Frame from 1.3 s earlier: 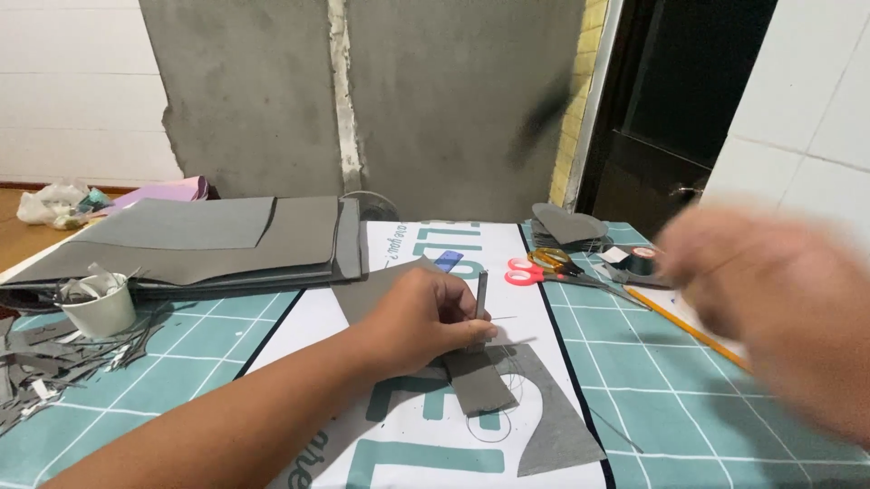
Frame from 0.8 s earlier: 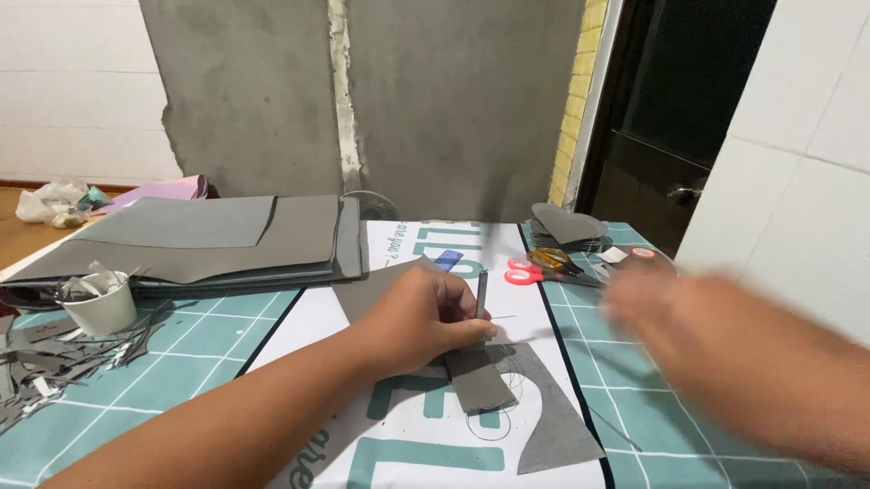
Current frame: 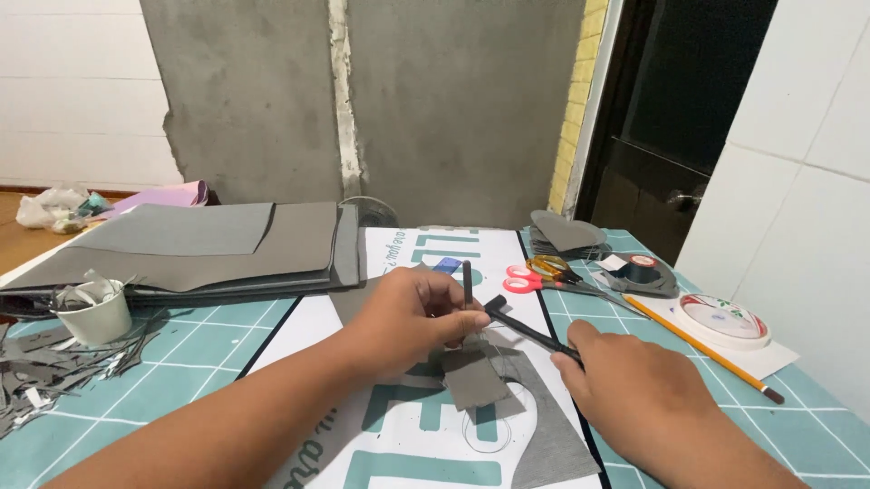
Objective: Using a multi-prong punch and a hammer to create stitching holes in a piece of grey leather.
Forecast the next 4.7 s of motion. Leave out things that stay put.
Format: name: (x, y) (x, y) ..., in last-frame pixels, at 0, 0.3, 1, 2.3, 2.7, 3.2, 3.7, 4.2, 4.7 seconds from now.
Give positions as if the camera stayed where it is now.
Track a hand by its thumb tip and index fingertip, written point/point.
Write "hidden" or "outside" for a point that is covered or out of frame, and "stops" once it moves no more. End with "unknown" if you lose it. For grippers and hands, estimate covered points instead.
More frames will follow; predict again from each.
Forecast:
metal multi-prong punch: (469, 296) (464, 290) (447, 271) (444, 287) (444, 288) (437, 317) (430, 345) stops
small grey leather rectangle: (472, 376) (471, 371) (496, 367) (482, 342) (481, 355) (495, 375) (489, 300) (479, 305) (448, 256)
left hand: (486, 319)/(460, 330) (481, 310)/(461, 323) (449, 264)/(455, 264) (452, 278)/(459, 251) (449, 276)/(451, 252) (427, 281)/(450, 290) (409, 327)/(451, 307) (438, 278)/(473, 287) (448, 272)/(401, 269)
right hand: (558, 355)/(582, 365) (537, 366)/(535, 349) (540, 380)/(519, 367) (489, 335)/(475, 333) (489, 341)/(479, 347) (493, 338)/(481, 344) (520, 321)/(501, 311) (507, 330)/(496, 321) (510, 309)/(490, 298)

